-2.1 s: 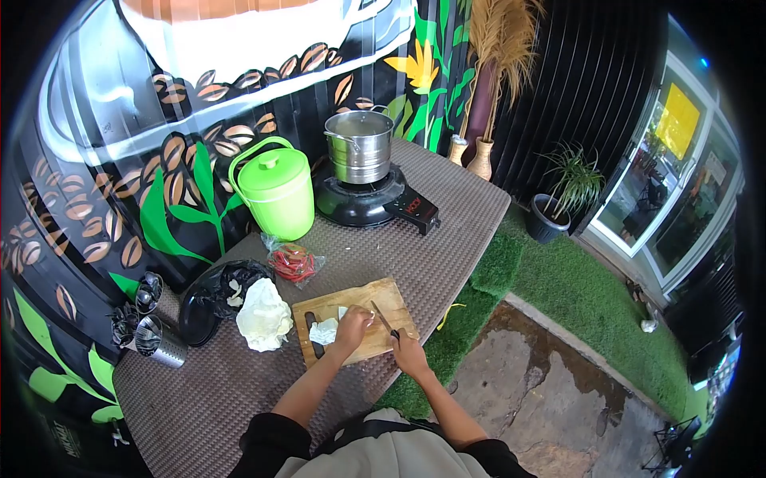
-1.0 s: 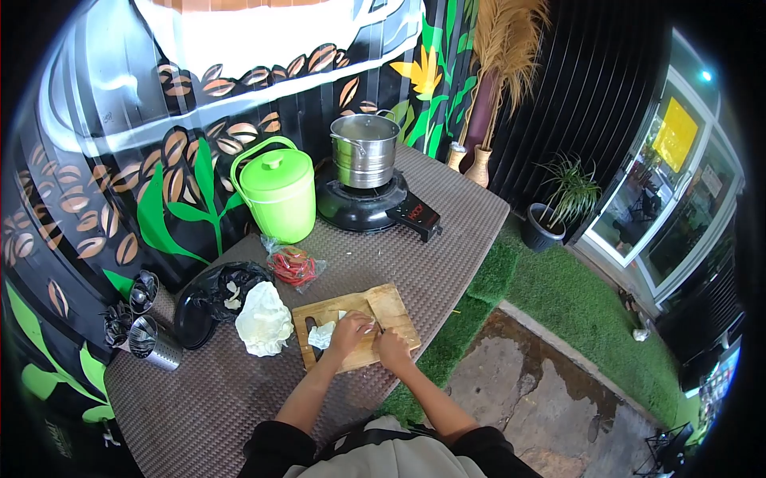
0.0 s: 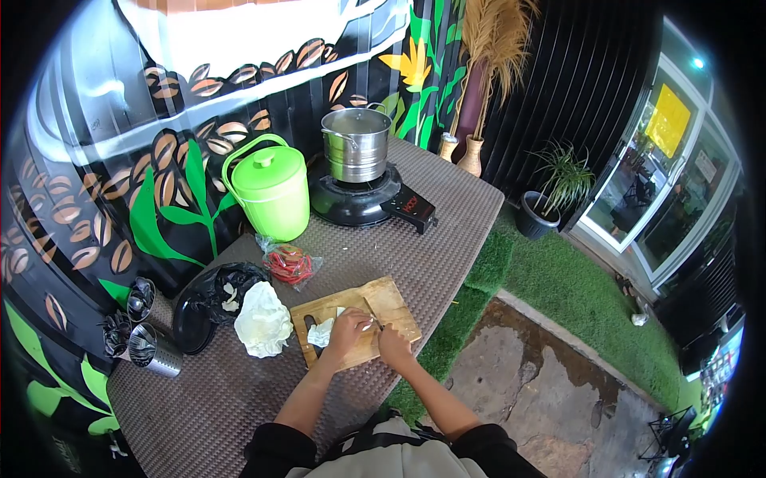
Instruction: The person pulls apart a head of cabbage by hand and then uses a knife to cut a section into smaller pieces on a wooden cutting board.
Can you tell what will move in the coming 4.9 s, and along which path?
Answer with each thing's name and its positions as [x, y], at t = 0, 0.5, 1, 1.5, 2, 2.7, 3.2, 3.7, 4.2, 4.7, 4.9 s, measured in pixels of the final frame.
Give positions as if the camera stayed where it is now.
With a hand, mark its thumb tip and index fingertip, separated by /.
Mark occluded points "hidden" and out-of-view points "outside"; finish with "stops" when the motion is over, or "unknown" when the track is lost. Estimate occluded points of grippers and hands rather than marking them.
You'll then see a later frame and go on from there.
right hand: [378, 336]/[389, 333] [377, 335]/[387, 336] [378, 334]/[386, 333] [377, 335]/[387, 333] [376, 337]/[386, 335] [374, 345]/[384, 347] [371, 347]/[383, 345] [371, 343]/[382, 341] [371, 339]/[381, 342] [370, 337]/[381, 339] [368, 342]/[379, 346]

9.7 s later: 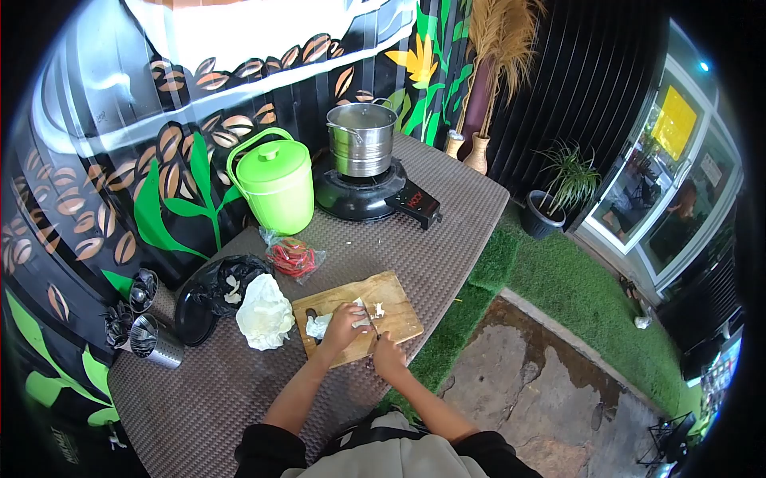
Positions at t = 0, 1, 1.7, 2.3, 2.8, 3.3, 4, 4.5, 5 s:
left hand: [369, 330]/[365, 318] [366, 330]/[364, 317] [366, 328]/[362, 318] [365, 316]/[361, 310] [364, 316]/[359, 311] [363, 318]/[357, 315] [365, 330]/[360, 315] stops

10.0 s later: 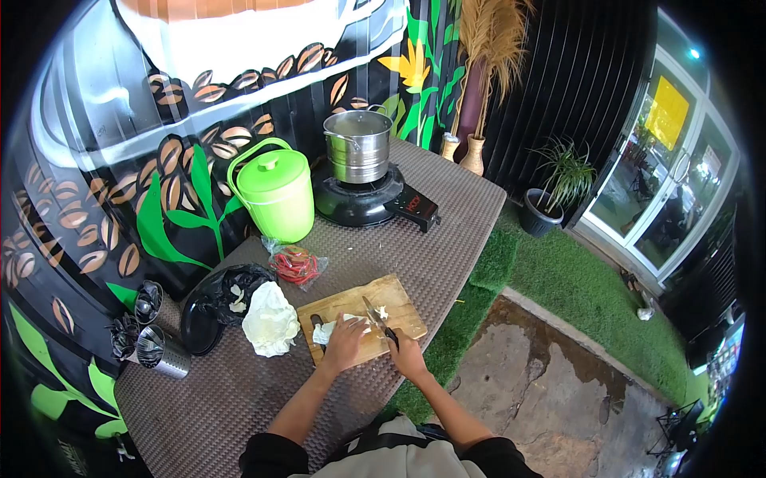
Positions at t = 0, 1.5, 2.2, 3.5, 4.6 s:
small knife with black handle: [379, 319] [373, 317] [375, 329] [373, 333] [366, 320]
right hand: [389, 338]/[395, 333] [379, 333]/[388, 330] [377, 346]/[386, 342] [375, 349]/[386, 347] [376, 341]/[383, 335]

